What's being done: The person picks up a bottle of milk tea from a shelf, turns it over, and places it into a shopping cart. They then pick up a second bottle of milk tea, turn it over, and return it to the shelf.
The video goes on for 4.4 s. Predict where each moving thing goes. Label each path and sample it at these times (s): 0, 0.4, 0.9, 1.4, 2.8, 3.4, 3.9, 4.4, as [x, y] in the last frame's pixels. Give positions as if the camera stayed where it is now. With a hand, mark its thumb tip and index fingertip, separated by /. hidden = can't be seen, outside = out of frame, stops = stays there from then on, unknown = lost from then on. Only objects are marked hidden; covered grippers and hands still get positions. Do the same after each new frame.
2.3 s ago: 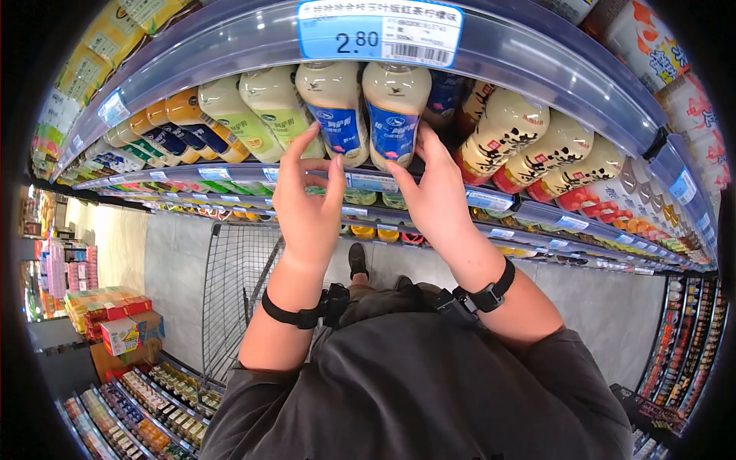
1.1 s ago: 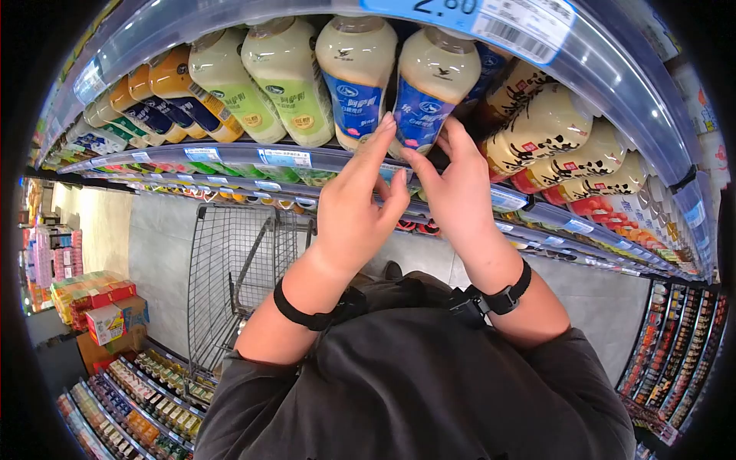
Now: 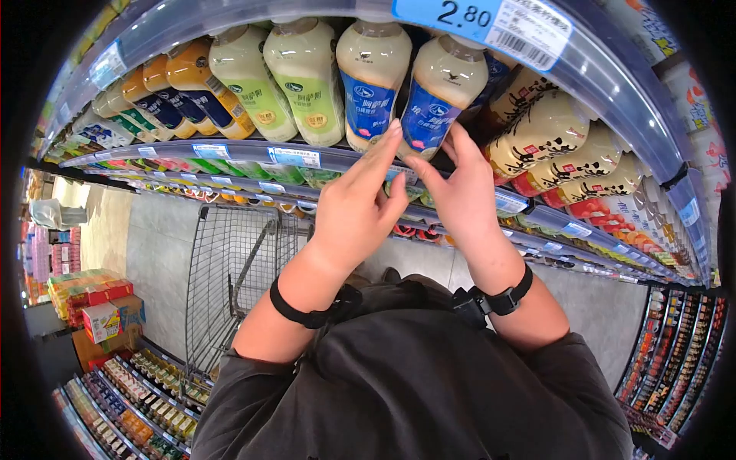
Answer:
blue-label milk tea bottle with white cap: hidden hidden hidden [245, 329] [245, 329] [242, 325] [246, 323] [218, 338]
left hand: [393, 179]/[397, 128] [243, 268]/[231, 241] [185, 381]/[188, 380] [189, 440]/[190, 438] [199, 392]/[193, 390] [244, 329]/[238, 331] [243, 321]/[240, 322] [214, 338]/[213, 334]
right hand: [408, 162]/[438, 116] [432, 203]/[455, 151] [399, 264]/[400, 263] [281, 353]/[285, 352] [212, 348]/[212, 342] [251, 327]/[241, 317] [251, 326]/[241, 320] [227, 340]/[213, 331]

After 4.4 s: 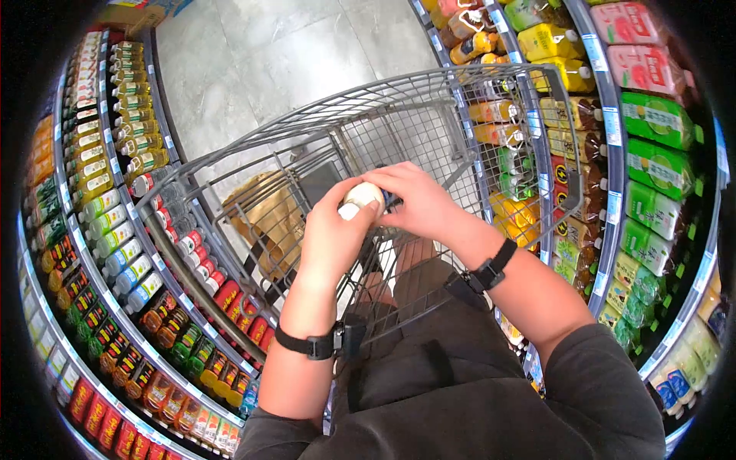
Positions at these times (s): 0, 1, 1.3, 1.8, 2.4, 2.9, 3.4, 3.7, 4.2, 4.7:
blue-label milk tea bottle with white cap: [365, 202] outside outside outside [611, 438] [630, 425] [644, 408] [647, 400] stops
left hand: [371, 204]/[360, 183] outside outside outside [584, 454]/[604, 441] [610, 424]/[627, 419] [634, 409]/[649, 405] [638, 400]/[650, 399] stops
right hand: [376, 221]/[363, 179] outside outside outside/[575, 458] [591, 446]/[604, 434] [611, 438]/[630, 426] [616, 431]/[639, 421] [617, 426]/[642, 416] [620, 426]/[643, 415] [625, 423]/[647, 412]

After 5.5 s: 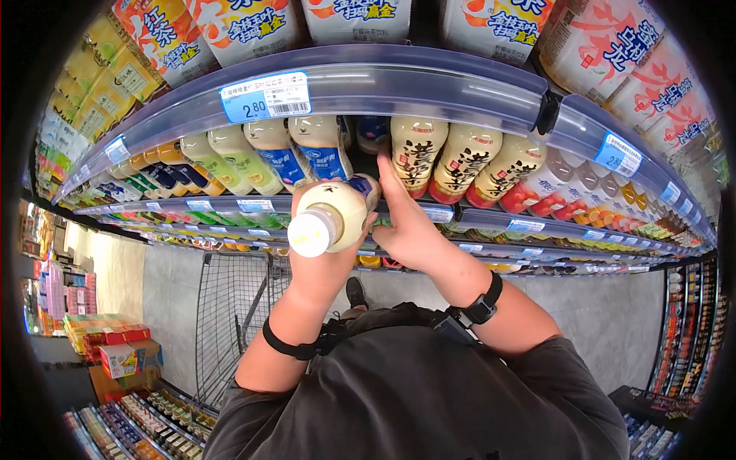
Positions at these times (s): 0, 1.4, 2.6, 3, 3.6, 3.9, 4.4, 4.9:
blue-label milk tea bottle with white cap: [338, 209] [224, 265] [214, 268] [216, 267] [218, 261] [255, 242] [361, 193] [373, 189]
left hand: [368, 221]/[338, 190] [256, 258]/[223, 241] [245, 260]/[218, 247] [246, 259]/[221, 245] [251, 254]/[229, 240] [295, 246]/[275, 234] [378, 226]/[365, 186] [371, 211]/[360, 175]
right hand: [380, 226]/[381, 155] [332, 185]/[344, 149] [331, 185]/[342, 154] [328, 185]/[339, 154] [329, 188]/[339, 151] [356, 214]/[355, 168] [380, 238]/[387, 178] [371, 226]/[380, 156]

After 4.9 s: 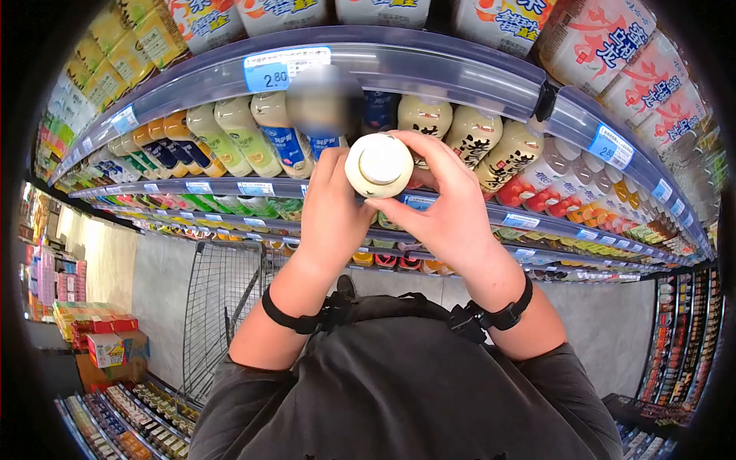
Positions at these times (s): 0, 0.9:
blue-label milk tea bottle with white cap: [378, 169] [363, 139]
left hand: [373, 194]/[365, 157] [370, 166]/[343, 110]
right hand: [376, 202]/[389, 133] [385, 187]/[399, 126]

